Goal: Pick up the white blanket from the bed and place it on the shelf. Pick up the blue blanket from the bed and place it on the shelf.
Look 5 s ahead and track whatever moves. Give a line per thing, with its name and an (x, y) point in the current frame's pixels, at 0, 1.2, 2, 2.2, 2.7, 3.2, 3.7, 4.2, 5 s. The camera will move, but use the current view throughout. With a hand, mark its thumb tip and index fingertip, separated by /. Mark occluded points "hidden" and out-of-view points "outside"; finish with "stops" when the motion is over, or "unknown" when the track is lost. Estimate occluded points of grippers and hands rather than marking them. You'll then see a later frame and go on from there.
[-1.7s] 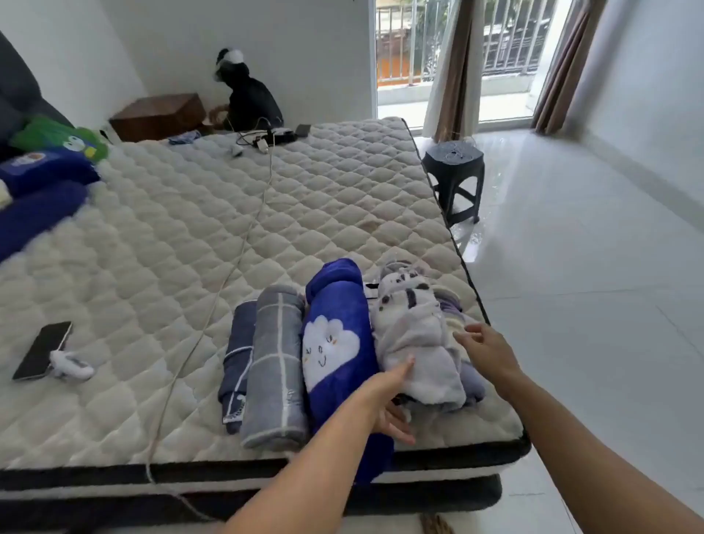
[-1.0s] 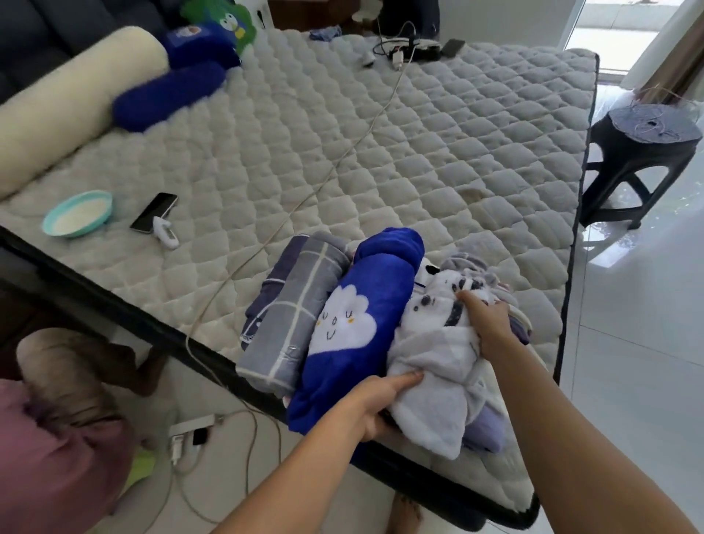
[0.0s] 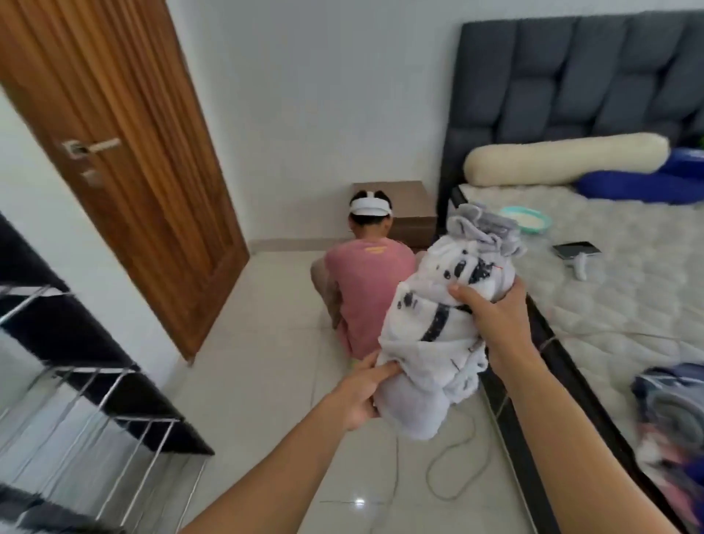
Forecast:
white patterned blanket: (445, 317) outside outside outside outside stops
left hand: (406, 360)/(405, 350) outside outside outside (245, 328)/(239, 330) (576, 433)/(567, 432) outside/(702, 464) outside/(703, 464) outside
right hand: (450, 284)/(489, 267) outside outside outside (291, 331)/(294, 329) (683, 532)/(679, 526) outside outside outside

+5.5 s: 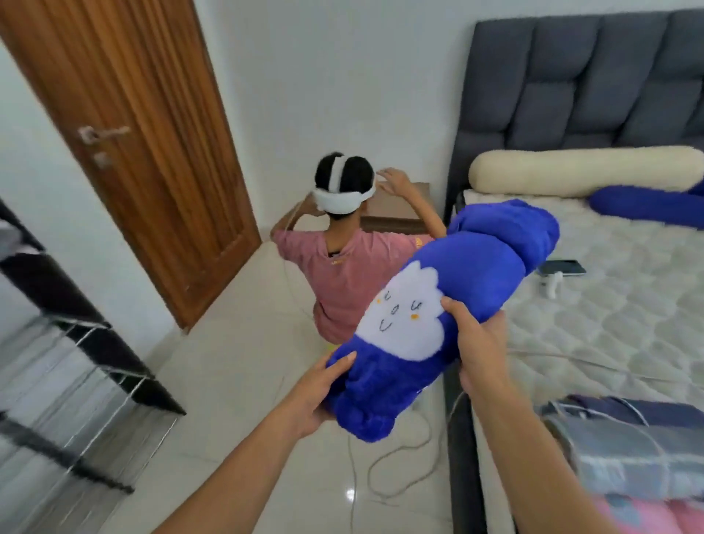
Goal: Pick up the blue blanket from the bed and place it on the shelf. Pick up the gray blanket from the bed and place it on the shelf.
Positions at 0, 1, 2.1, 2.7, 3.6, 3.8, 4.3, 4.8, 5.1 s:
blue cloud blanket: (438, 308) outside outside outside hidden hidden hidden hidden hidden
gray checked blanket: (632, 457) (632, 457) (632, 457) (632, 457) (632, 457) (632, 457) (632, 457) (623, 442) (615, 446)
left hand: (360, 355)/(365, 348) outside outside outside (236, 347)/(231, 348) (333, 393)/(325, 394) (554, 461)/(536, 459) (583, 431)/(563, 439) (572, 433)/(560, 436)
right hand: (443, 298)/(471, 284) outside outside outside (292, 387)/(302, 388) (401, 485)/(408, 484) outside (631, 407)/(642, 438) (617, 405)/(627, 443)

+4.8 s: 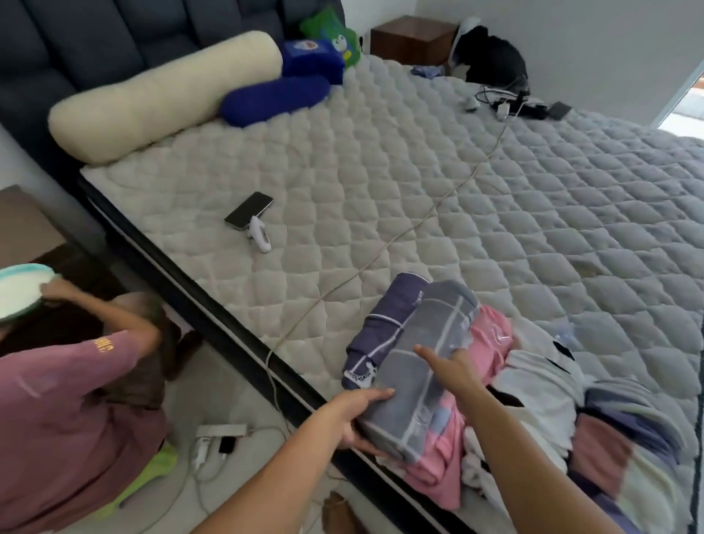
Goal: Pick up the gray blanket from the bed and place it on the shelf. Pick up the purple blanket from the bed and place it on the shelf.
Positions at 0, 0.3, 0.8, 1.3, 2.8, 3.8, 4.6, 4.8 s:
gray checked blanket: (421, 367) (417, 369) (426, 365) (320, 399) hidden hidden hidden hidden
left hand: (400, 396)/(392, 409) (393, 397)/(387, 405) (394, 402)/(385, 400) (298, 526)/(275, 502) unknown
right hand: (412, 346)/(428, 353) (400, 345)/(418, 353) (416, 354)/(429, 355) (310, 445)/(332, 391) unknown

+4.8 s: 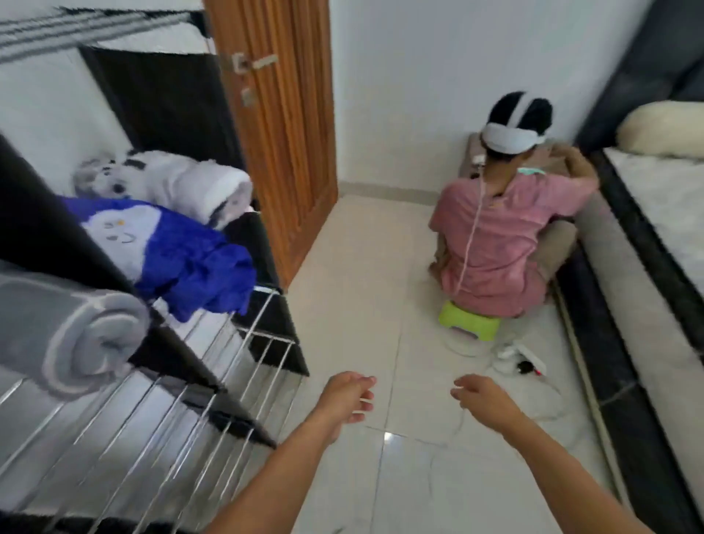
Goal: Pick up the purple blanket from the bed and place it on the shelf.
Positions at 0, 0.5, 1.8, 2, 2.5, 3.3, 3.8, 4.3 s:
purple patchwork blanket: outside outside outside outside outside (543, 297) (99, 354) outside
left hand: (376, 381)/(370, 386) outside outside outside outside (546, 438)/(511, 389) (177, 476)/(136, 451) (7, 460)/outside
right hand: (450, 393)/(450, 389) outside outside outside outside (618, 344)/(633, 270) (109, 394)/(113, 280) outside

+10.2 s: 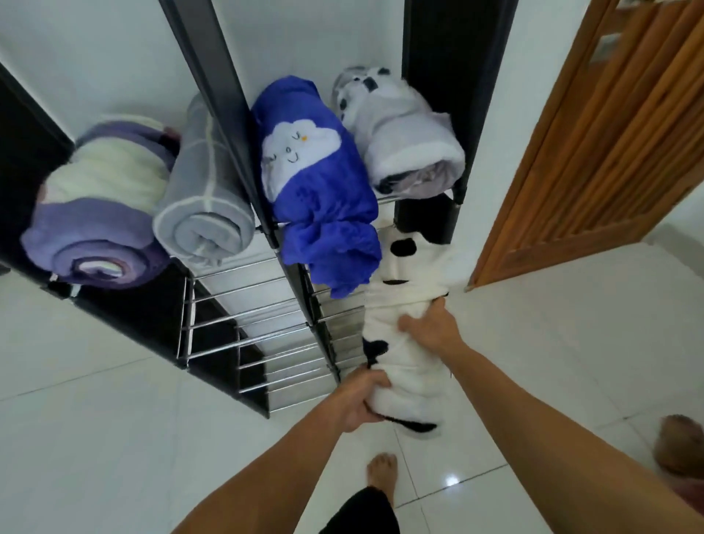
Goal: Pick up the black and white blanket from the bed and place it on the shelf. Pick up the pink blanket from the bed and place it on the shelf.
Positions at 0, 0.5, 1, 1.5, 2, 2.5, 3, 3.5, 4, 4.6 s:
black and white blanket: (405, 325) (397, 273) (391, 265) (398, 272) stops
left hand: (391, 387)/(393, 367) (390, 302)/(389, 291) (390, 290)/(390, 297) (522, 444)/(506, 437) outside unknown
right hand: (397, 318)/(435, 295) (384, 251)/(409, 238) (405, 276)/(419, 260) (548, 484)/(560, 469) unknown

